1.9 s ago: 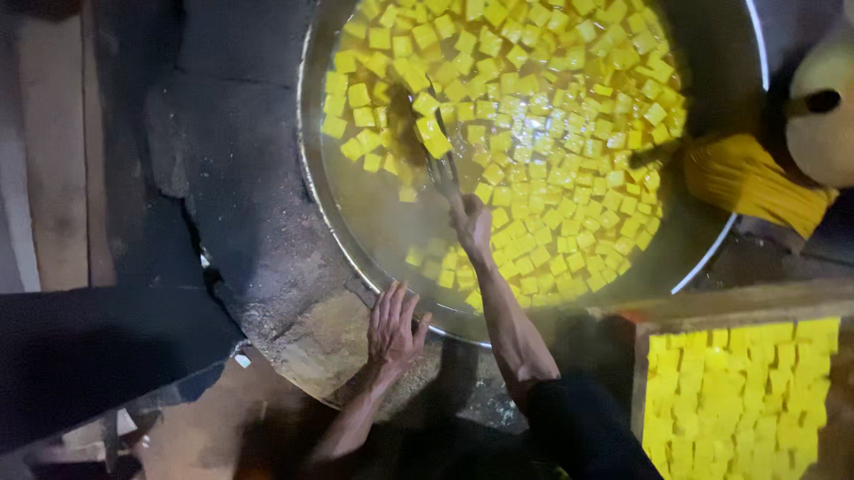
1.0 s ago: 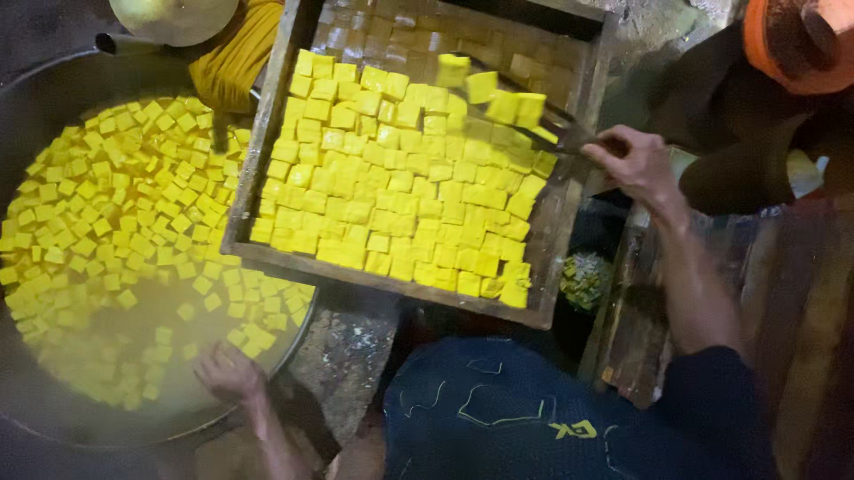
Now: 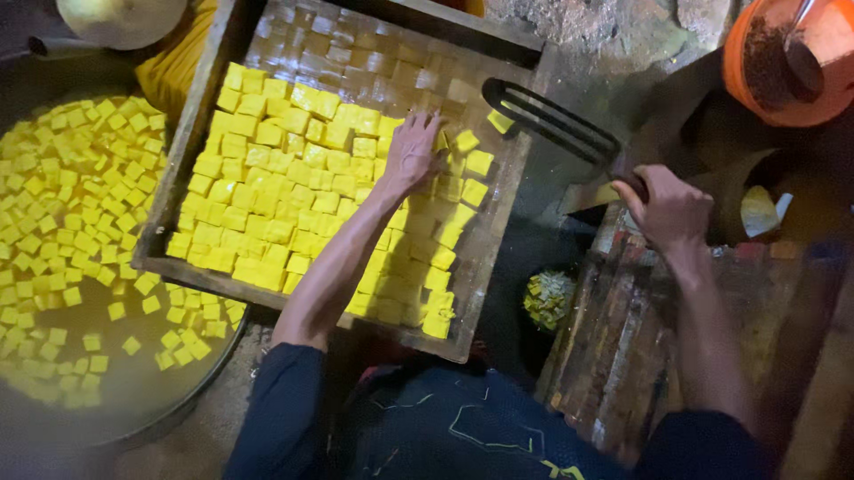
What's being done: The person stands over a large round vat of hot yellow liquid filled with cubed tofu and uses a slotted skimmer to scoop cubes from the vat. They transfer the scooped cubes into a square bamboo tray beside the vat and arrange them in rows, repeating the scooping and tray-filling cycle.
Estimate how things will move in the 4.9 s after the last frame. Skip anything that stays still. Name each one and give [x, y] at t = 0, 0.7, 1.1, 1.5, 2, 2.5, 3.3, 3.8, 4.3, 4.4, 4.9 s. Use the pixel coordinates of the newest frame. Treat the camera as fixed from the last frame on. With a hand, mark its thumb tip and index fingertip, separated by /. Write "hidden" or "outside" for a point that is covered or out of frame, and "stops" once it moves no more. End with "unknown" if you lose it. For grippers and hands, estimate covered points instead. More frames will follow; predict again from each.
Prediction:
black slotted skimmer: [571, 135] [574, 169] [607, 197] [568, 157] [520, 121] [405, 91] [230, 141] [153, 302] [149, 266] [153, 258] [26, 282]
scoop of yellow tofu cubes: [472, 143] [472, 134] [460, 138] [455, 144] [428, 145] [428, 145] [428, 145] hidden hidden hidden hidden
left hand: [442, 146]/[447, 117] [467, 126]/[470, 114] [499, 150]/[507, 134] [436, 162]/[459, 113] [388, 117]/[392, 93] [355, 159]/[355, 152] [150, 374]/[142, 370] [179, 359]/[150, 364] [212, 366]/[194, 369] [216, 366]/[198, 369] [214, 371]/[202, 373]
right hand: [615, 185]/[637, 174] [616, 232]/[637, 223] [636, 260]/[652, 260] [608, 218]/[628, 209] [565, 175]/[588, 170] [452, 129]/[467, 110] [315, 194]/[329, 181] [176, 302]/[211, 299] [166, 271]/[199, 269] [169, 265]/[200, 257] [50, 285]/[78, 285]

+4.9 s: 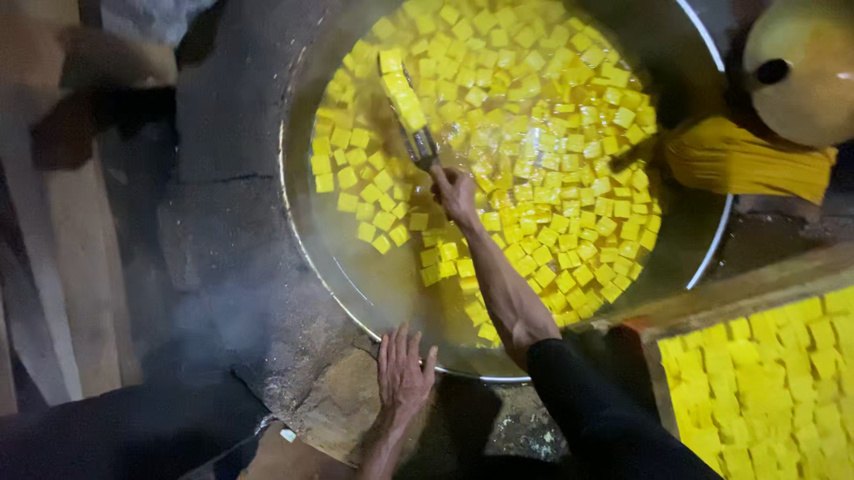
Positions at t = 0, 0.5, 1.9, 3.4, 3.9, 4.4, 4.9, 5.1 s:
black slotted skimmer: [415, 131] [665, 200] [508, 238] [605, 226] outside outside [541, 283] [470, 282]
scoop of yellow tofu cubes: [402, 91] [659, 120] [850, 311] [850, 311] [850, 311] [850, 311] hidden hidden
scoop of yellow tofu cubes: hidden hidden hidden [602, 184] outside [834, 417] hidden hidden
left hand: [432, 349]/[415, 331] [418, 333]/[406, 314] [442, 303]/[426, 278] [418, 323]/[400, 301] [650, 423]/[661, 394] [652, 416]/[657, 387] [485, 310]/[463, 287] [436, 344]/[412, 318]
right hand: [429, 158]/[428, 168] [694, 293]/[684, 289] [541, 302]/[530, 305] [643, 320]/[635, 313] outside outside [572, 369]/[558, 363] [492, 316]/[494, 326]

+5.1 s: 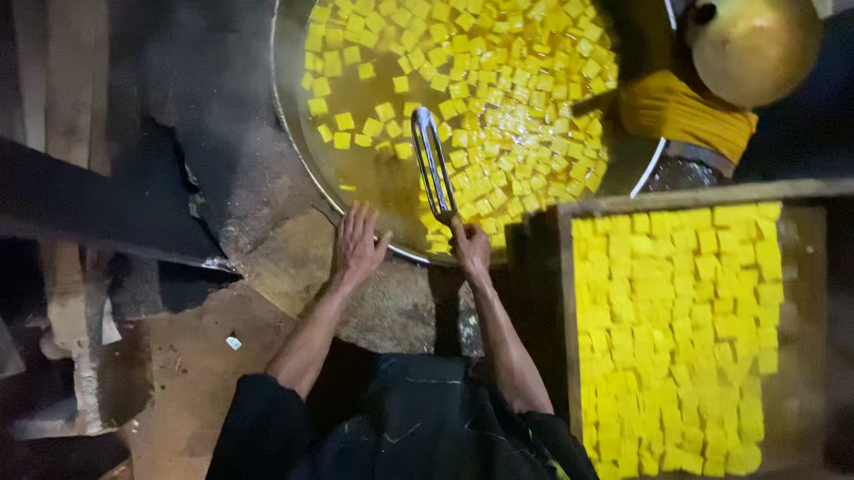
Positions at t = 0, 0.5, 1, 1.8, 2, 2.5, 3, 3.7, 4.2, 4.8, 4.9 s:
black slotted skimmer: [436, 176] [420, 133] [394, 121] [433, 97] [417, 83] [447, 148] [465, 114] [437, 52] [598, 75] [764, 449] [752, 445]
scoop of yellow tofu cubes: hidden hidden hidden hidden hidden hidden hidden [439, 23] [625, 28] [773, 422] [757, 415]
left hand: [395, 228]/[377, 201] [398, 252]/[382, 227] [398, 256]/[383, 236] [393, 260]/[380, 237] [390, 259]/[378, 238] [387, 260]/[376, 236] [384, 259]/[372, 230] [378, 256]/[366, 232] [366, 238]/[352, 221] [421, 214]/[423, 205] [488, 230]/[489, 222]
right hand: [451, 207]/[451, 224] [414, 157]/[428, 164] [400, 148]/[413, 158] [439, 117]/[452, 129] [425, 111]/[427, 125] [449, 177]/[455, 191] [462, 135]/[472, 150] [440, 95]/[440, 106] [578, 170]/[569, 171] outside outside

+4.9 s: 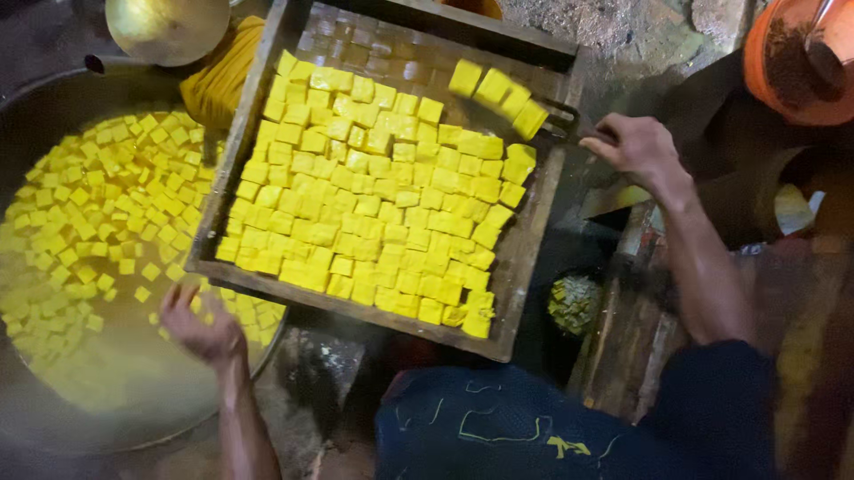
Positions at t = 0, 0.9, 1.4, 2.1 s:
black slotted skimmer: [527, 111] [515, 75] [204, 317] [93, 342]
left hand: [209, 294]/[203, 290] [405, 180]/[399, 160] [186, 382]/[160, 389] [210, 384]/[188, 391]
right hand: [584, 141]/[604, 132] [557, 143]/[566, 142] [234, 312]/[253, 299] [115, 351]/[134, 350]

